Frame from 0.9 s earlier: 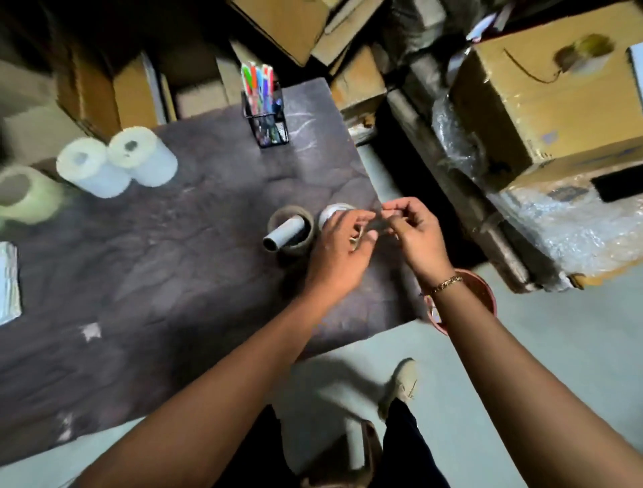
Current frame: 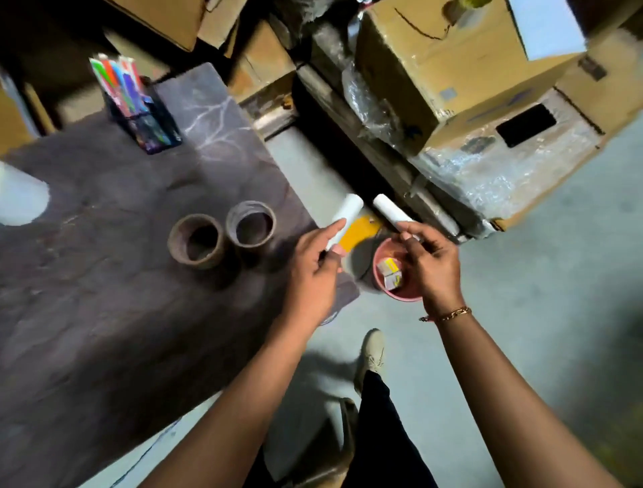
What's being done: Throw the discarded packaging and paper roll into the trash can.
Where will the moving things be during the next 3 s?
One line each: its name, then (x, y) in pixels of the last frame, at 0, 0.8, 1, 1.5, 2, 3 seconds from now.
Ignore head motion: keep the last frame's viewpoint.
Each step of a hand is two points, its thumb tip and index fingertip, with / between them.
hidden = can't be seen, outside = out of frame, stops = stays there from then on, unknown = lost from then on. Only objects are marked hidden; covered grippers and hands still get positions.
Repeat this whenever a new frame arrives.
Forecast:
white paper tube: (345, 219) (410, 264) (413, 263) hidden hidden hidden
white paper tube: (395, 215) (422, 271) hidden hidden hidden hidden
brown cardboard tape core: (196, 241) (196, 241) (196, 241) (196, 241) (205, 232) (415, 271)
cardboard tape core with white lining: (251, 225) (251, 225) (251, 225) (251, 225) (249, 221) (434, 277)
left hand: (337, 246)/(344, 220) (416, 278)/(414, 262) (411, 272)/(407, 257) (349, 197)/(345, 179) (230, 245)/(207, 212) (427, 268)/(414, 259)
right hand: (405, 238)/(397, 228) (429, 286)/(424, 274) (432, 284)/(429, 269) (344, 204)/(342, 188) (235, 246)/(232, 206) (432, 273)/(436, 270)

